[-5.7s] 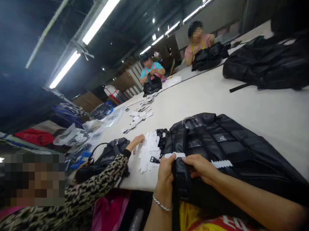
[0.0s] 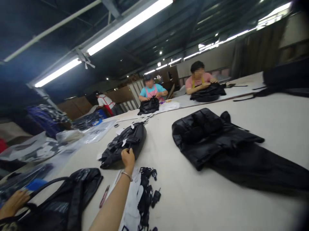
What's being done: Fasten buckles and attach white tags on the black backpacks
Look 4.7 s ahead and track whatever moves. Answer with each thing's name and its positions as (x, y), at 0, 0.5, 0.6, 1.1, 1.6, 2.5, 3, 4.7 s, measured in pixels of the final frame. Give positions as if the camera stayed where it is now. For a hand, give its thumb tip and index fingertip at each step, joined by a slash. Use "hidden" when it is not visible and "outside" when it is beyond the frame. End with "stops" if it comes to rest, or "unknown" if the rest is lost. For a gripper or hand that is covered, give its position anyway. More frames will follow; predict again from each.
black backpack with two front pockets: (222, 144) (226, 144) (228, 144) (241, 161) (240, 208) outside outside (224, 220)
left hand: (132, 150)/(130, 149) (205, 170)/(202, 155) (202, 167)/(201, 158) (196, 166)/(198, 165) (183, 228)/(186, 213) outside outside outside

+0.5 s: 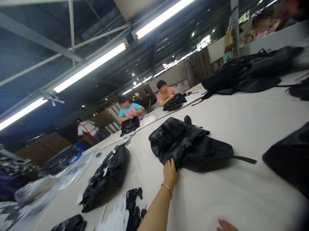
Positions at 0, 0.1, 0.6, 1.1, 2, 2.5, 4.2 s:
black backpack with two front pockets: (186, 144) (187, 144) (192, 155) (193, 193) (199, 221) (192, 218) (186, 208)
left hand: (177, 172)/(173, 159) (174, 170)/(173, 162) (165, 172)/(167, 170) outside/(161, 217) (200, 227)/(203, 227) outside outside

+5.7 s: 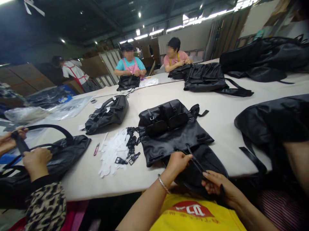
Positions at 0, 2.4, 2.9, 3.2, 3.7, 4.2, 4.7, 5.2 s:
black backpack with two front pockets: (176, 138) (181, 133) (181, 143) (182, 145) stops
left hand: (188, 154)/(188, 159) (187, 141)/(186, 145) unknown
right hand: (202, 173)/(204, 178) (175, 140)/(178, 142) (188, 137)/(189, 141) (184, 140)/(184, 143) (182, 144)/(183, 147) (182, 145)/(182, 144) (183, 143)/(185, 147) (179, 146)/(181, 147)

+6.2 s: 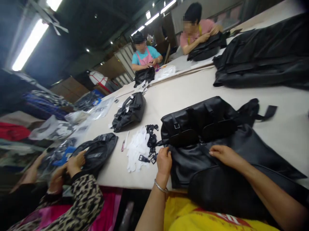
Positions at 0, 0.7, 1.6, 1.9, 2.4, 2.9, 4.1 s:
black backpack with two front pockets: (220, 157) (219, 156) (214, 153) (213, 151) (212, 151) (208, 149) (209, 149)
black buckle with short strap: (167, 148) (165, 153) (206, 151) (205, 150) (205, 152) (203, 149) (202, 145)
left hand: (169, 153)/(170, 148) (170, 155)/(167, 151) (200, 152)/(203, 150) (202, 156)/(204, 151) (202, 157)/(202, 150) (201, 155)/(203, 148) (200, 153)/(202, 144)
right hand: (209, 152)/(210, 154) (201, 155)/(198, 152) (209, 153)/(207, 150) (209, 152)/(207, 148) (208, 151)/(209, 147) unknown

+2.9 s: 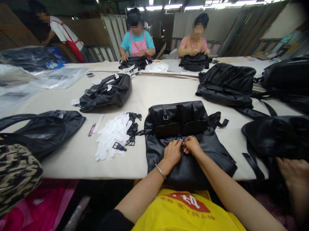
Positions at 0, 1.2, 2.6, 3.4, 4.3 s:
left hand: (179, 148)/(182, 142) (179, 146)/(182, 139) (182, 146)/(182, 138) (180, 141)/(178, 138) (180, 144)/(180, 139)

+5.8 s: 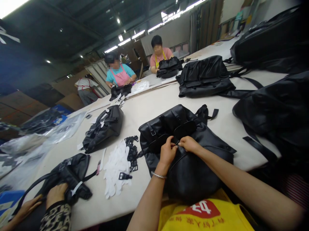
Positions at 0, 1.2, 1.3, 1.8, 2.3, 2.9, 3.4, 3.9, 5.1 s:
black buckle with short strap: (176, 144) (182, 151) (182, 152) (183, 149) stops
left hand: (176, 147)/(173, 138) (181, 156)/(177, 147) (180, 155)/(177, 147) (182, 151)/(181, 147) (183, 151)/(183, 150) (186, 150)/(184, 149) (186, 151)/(185, 148) (184, 151)/(178, 147) (186, 155)/(181, 145)
right hand: (179, 144)/(181, 148) (190, 155)/(187, 156) (192, 158)/(187, 158) (182, 139)/(184, 141) (178, 139)/(180, 139) (178, 138)/(180, 139) (178, 138)/(180, 140) (179, 143)/(181, 141) (184, 146)/(187, 149)

